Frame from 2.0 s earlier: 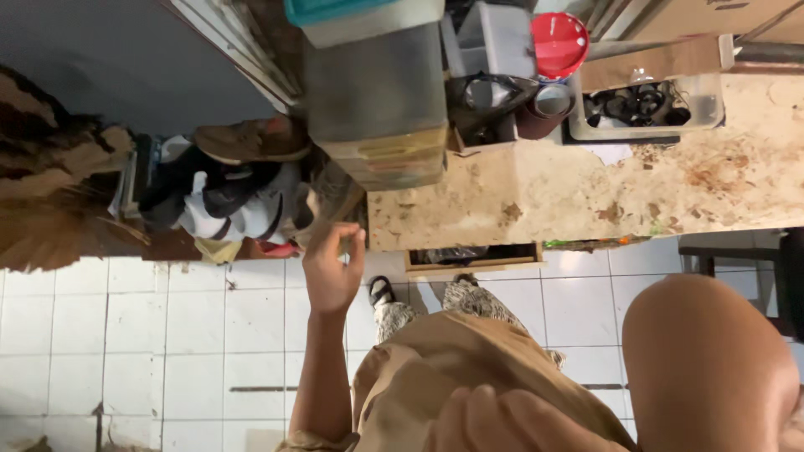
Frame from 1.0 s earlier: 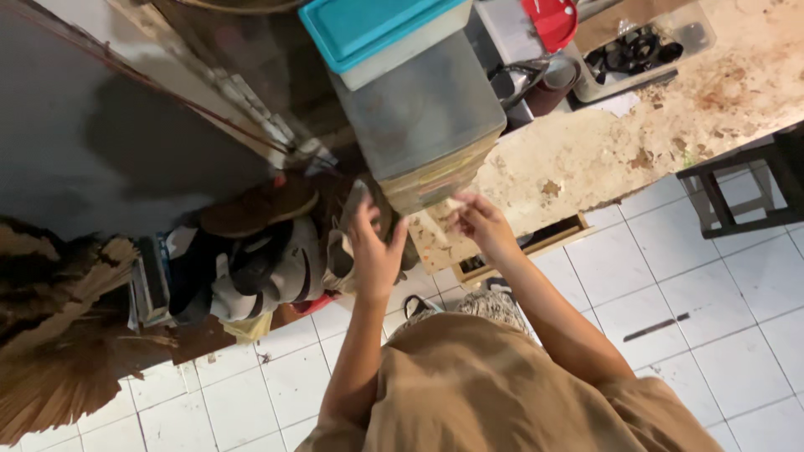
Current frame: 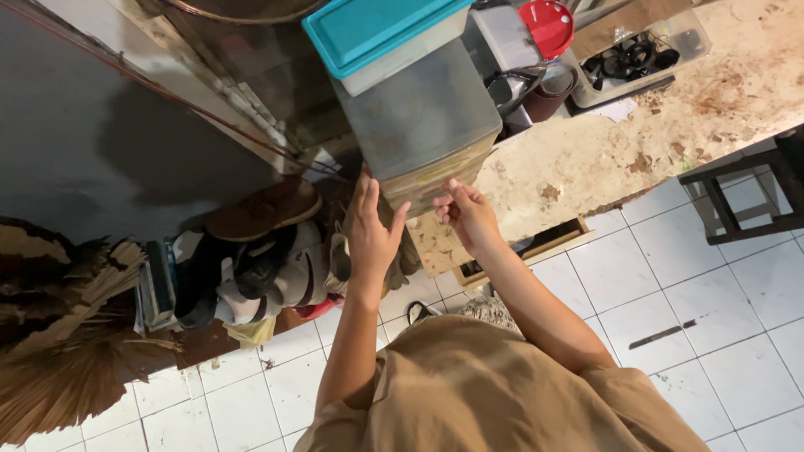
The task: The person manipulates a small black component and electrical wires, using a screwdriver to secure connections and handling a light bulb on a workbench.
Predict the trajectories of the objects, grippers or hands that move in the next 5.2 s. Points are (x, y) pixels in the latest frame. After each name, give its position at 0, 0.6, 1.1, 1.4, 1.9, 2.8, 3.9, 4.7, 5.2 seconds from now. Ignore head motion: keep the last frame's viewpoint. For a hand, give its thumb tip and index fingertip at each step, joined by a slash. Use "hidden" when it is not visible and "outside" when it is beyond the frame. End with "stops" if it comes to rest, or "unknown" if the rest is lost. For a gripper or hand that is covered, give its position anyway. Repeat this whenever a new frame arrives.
translucent plastic drawer: (435, 188) (445, 193) (454, 207) (452, 201) (452, 210) (459, 228) (449, 228) stops
green and black component with cord: hidden (431, 207) (431, 207) (431, 207) (431, 207) (431, 207) (443, 239) (468, 246) (571, 225)
left hand: (409, 205)/(373, 179) (425, 235)/(385, 192) (405, 240)/(386, 210) (406, 232)/(387, 203) (414, 241)/(392, 209) (428, 273)/(406, 239) (422, 248)/(427, 213) (432, 283)/(427, 251) (533, 270)/(544, 242)
right hand: (455, 182)/(446, 189) (470, 207)/(459, 217) (538, 198)/(523, 189) (521, 179)/(494, 164) (506, 196)/(495, 167) (519, 233)/(505, 206) (464, 251)/(471, 234) (540, 243)/(551, 242) (646, 220)/(666, 221)

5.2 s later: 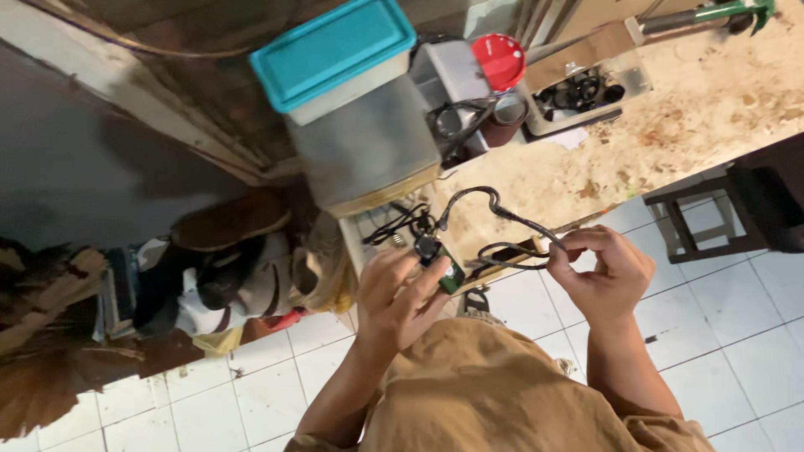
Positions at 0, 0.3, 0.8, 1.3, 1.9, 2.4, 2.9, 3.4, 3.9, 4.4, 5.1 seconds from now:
green and black component with cord: (480, 244) (577, 220) (531, 185) (513, 182) (509, 181) (503, 179) stops
clear light bulb: (398, 240) (398, 240) (398, 240) (398, 240) (398, 240) (398, 240) (394, 249) (390, 258) (389, 256) (402, 250) (525, 207)
left hand: (447, 287)/(446, 261) (551, 274)/(567, 238) (519, 210)/(513, 187) (501, 207)/(493, 186) (498, 212)/(493, 188) (539, 262)/(537, 242) (418, 271)/(407, 245) (394, 278)/(370, 234) (398, 277)/(376, 234) (416, 272)/(387, 226) (530, 238)/(520, 195)
right hand: (556, 239)/(572, 240) (625, 212)/(638, 213) (563, 183)/(570, 182) (545, 187)/(549, 187) (551, 191)/(554, 180) (537, 217)/(537, 213) (458, 260)/(451, 240) (408, 273)/(380, 238) (405, 275)/(386, 238) (417, 275)/(414, 238) (534, 235)/(546, 197)

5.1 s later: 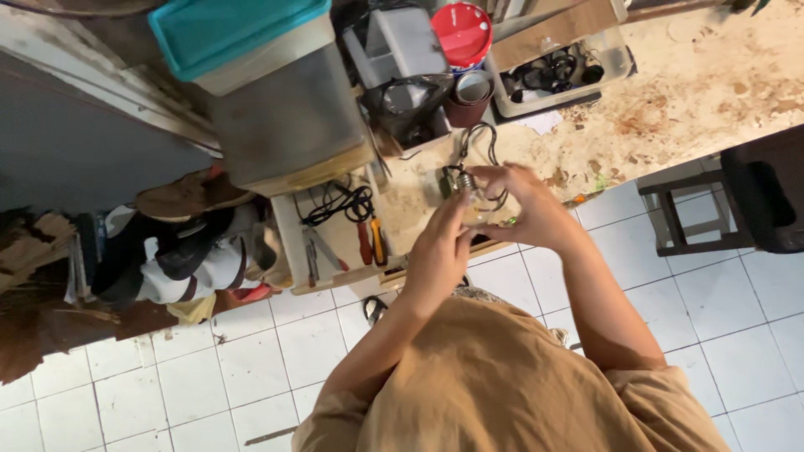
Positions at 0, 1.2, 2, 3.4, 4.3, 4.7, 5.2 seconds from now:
clear light bulb: (470, 201) (442, 188) stops
bunch of small metal tools: (319, 254) (319, 254) hidden (324, 243) (446, 274) (544, 215) (547, 179)
left hand: (473, 233)/(464, 188) (449, 221)/(434, 196) (337, 268)/(326, 247) (324, 290)/(293, 227) (446, 327)/(430, 245) (547, 257)/(538, 184) (542, 207)/(542, 158)
right hand: (477, 230)/(488, 193) (454, 213)/(446, 184) (388, 253)/(378, 238) (317, 243)/(325, 233) (465, 299)/(461, 262) (563, 234)/(564, 212) (563, 191)/(564, 175)

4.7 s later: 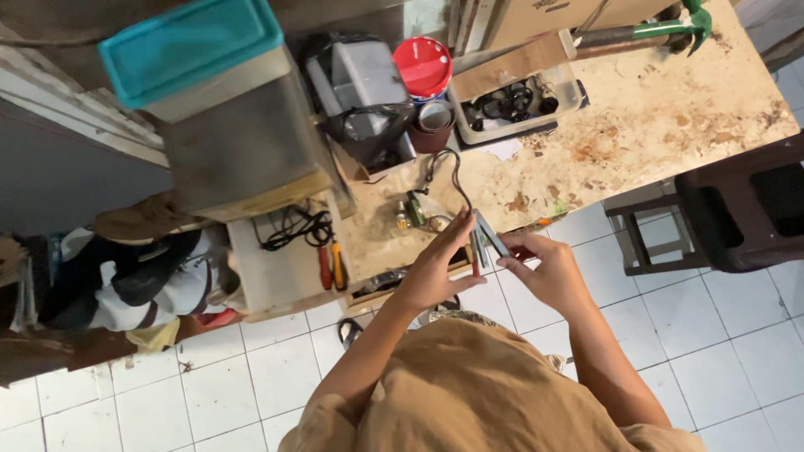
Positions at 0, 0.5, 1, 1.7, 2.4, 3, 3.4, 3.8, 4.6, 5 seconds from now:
bunch of small metal tools: (484, 242) (497, 206) (487, 199) (490, 198) (484, 193) stops
black power cord with plug: (297, 229) (297, 229) (297, 229) (297, 229) (297, 229) (298, 220) (302, 221) (297, 222) (281, 228) (253, 252)
left hand: (485, 283)/(471, 214) (492, 233)/(489, 187) (471, 223)/(481, 191) (481, 223)/(487, 194) (382, 279)/(368, 273) (284, 250)/(271, 225) (275, 244)/(277, 236) (276, 245)/(279, 241) (276, 264)/(263, 253) (229, 296)/(220, 282)
right hand: (499, 261)/(499, 240) (510, 218)/(510, 203) (501, 209)/(498, 197) (502, 210)/(503, 200) (408, 261)/(411, 257) (313, 241)/(310, 234) (316, 241)/(320, 235) (313, 234)/(315, 221) (315, 224)/(309, 190) (301, 236)/(289, 213)

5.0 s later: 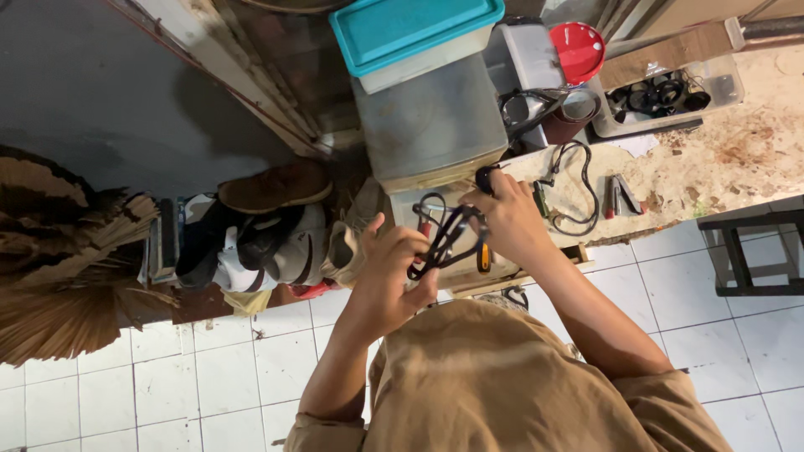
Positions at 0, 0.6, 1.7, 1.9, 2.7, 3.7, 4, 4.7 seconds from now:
black power cord with plug: (448, 232) (508, 224) (669, 181) (664, 178) (680, 172) stops
red screwdriver: (425, 230) (425, 230) (425, 230) (425, 230) (425, 230) (425, 230) (431, 212) (435, 217)
yellow and black screwdriver: (484, 254) (484, 254) (484, 254) (484, 254) (484, 254) (484, 254) (493, 215) (491, 221)
left hand: (435, 273)/(428, 258) (499, 263)/(494, 247) (644, 194)/(648, 191) (641, 192)/(641, 192) (661, 216)/(650, 219) (440, 256)/(442, 245) (436, 237)/(438, 233) (437, 240)/(438, 229)
right hand: (472, 221)/(465, 197) (547, 232)/(543, 225) (698, 183)/(698, 175) (710, 173)/(708, 160) (712, 175)/(702, 166) (510, 253)/(502, 246) (491, 264)/(484, 259) (491, 257)/(476, 254)

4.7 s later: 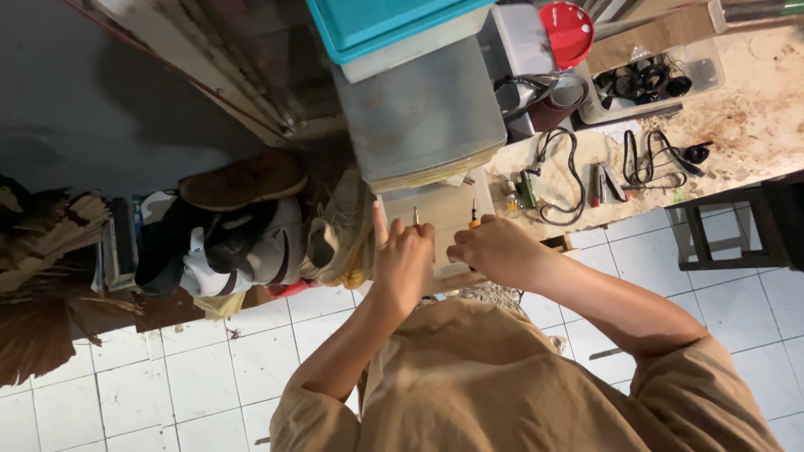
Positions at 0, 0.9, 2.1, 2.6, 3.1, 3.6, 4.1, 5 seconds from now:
red screwdriver: (417, 222) (486, 254) (548, 201) stops
yellow and black screwdriver: (474, 225) (542, 219) (574, 194) (566, 190) stops
left hand: (420, 246)/(421, 234) (504, 285)/(494, 240) (545, 224)/(553, 210) (556, 222)/(562, 202) (496, 264)/(487, 239) (390, 247)/(369, 218) (394, 257)/(382, 221) (401, 276)/(381, 236)
right hand: (475, 262)/(460, 258) (547, 234)/(549, 208) (580, 219)/(583, 211) (574, 222)/(571, 211) (515, 233)/(511, 211) (481, 245)/(481, 200) (489, 254)/(488, 210) (443, 202)/(449, 180)

